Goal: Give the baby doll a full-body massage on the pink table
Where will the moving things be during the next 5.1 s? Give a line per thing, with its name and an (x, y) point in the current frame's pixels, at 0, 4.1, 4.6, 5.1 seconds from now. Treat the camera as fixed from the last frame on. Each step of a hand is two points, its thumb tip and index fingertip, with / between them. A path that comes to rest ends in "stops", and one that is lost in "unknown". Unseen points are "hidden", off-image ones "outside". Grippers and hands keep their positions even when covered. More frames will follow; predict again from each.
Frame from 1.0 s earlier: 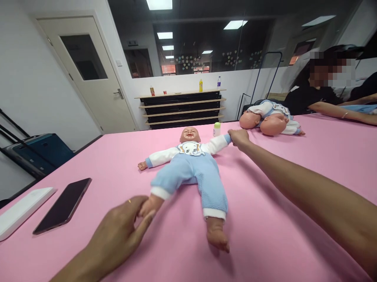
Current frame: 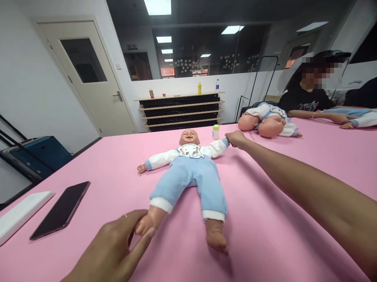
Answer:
left hand: (152, 227)/(147, 225) (198, 146)/(198, 144) (150, 150)/(147, 153) (163, 135)/(160, 137)

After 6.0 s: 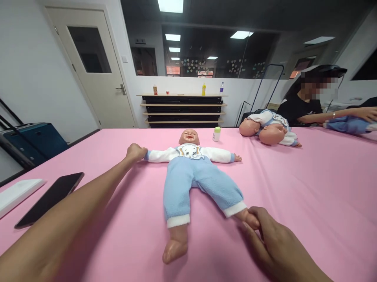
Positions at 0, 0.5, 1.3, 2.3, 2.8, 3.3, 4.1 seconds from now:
baby doll in blue and white outfit: (190, 167) (191, 165) (192, 167) (192, 164) (195, 167) (193, 167) (198, 169)
left hand: (147, 150)/(143, 154) (183, 132)/(181, 131) (163, 134)/(158, 132) (207, 148)/(206, 146) unknown
right hand: (246, 225)/(248, 221) (238, 182)/(234, 168) (250, 214)/(251, 206) (192, 169)/(188, 167) (255, 224)/(261, 223) (245, 237)/(253, 240) (241, 254)/(229, 238)

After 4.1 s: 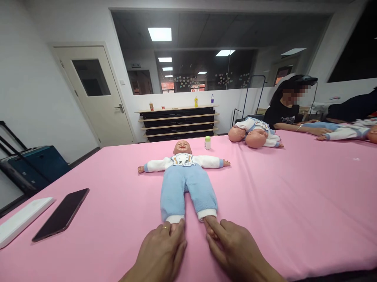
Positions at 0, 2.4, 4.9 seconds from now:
left hand: (185, 242)/(185, 223) (223, 156)/(222, 156) (225, 156)/(224, 153)
right hand: (215, 233)/(208, 223) (226, 154)/(223, 155) unknown

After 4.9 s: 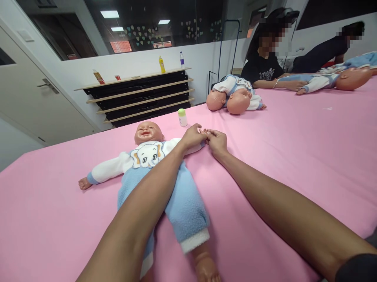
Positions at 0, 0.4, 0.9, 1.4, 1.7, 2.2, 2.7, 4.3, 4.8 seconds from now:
baby doll in blue and white outfit: (150, 177) (150, 177) (150, 178) (150, 178) (154, 175) (159, 173) (152, 178) (148, 181) (146, 182)
left hand: (206, 135)/(204, 130) (206, 130)/(205, 133) (204, 131)/(205, 131) (204, 130)/(204, 131) (202, 123)/(202, 122) (121, 153)/(125, 137) (83, 185)/(81, 174) (64, 174)/(72, 166) (64, 172)/(72, 165)

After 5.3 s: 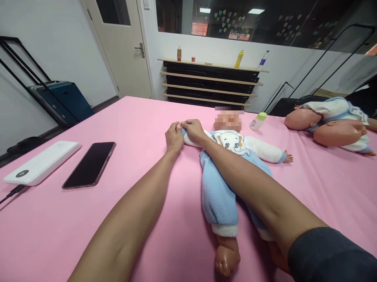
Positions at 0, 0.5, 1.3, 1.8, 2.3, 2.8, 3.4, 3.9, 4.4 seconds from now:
baby doll in blue and white outfit: (232, 164) (232, 163) (251, 170) (335, 227) (347, 234) (334, 230) (324, 223) (323, 224) (316, 221)
left hand: (180, 125)/(181, 122) (182, 125)/(182, 123) (177, 134)/(173, 130) outside outside outside outside outside outside
right hand: (182, 123)/(181, 126) (184, 120)/(183, 126) outside outside outside outside outside outside outside

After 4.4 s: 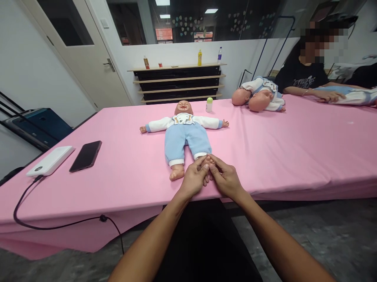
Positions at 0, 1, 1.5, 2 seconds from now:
baby doll in blue and white outfit: (185, 131) (183, 131) (177, 131) (175, 132)
left hand: (211, 164)/(210, 156) (180, 177)/(175, 162) (171, 176)/(174, 165) (169, 174)/(174, 162)
right hand: (212, 166)/(208, 155) (210, 169)/(209, 161) (180, 179)/(177, 166) (172, 173)/(170, 163)

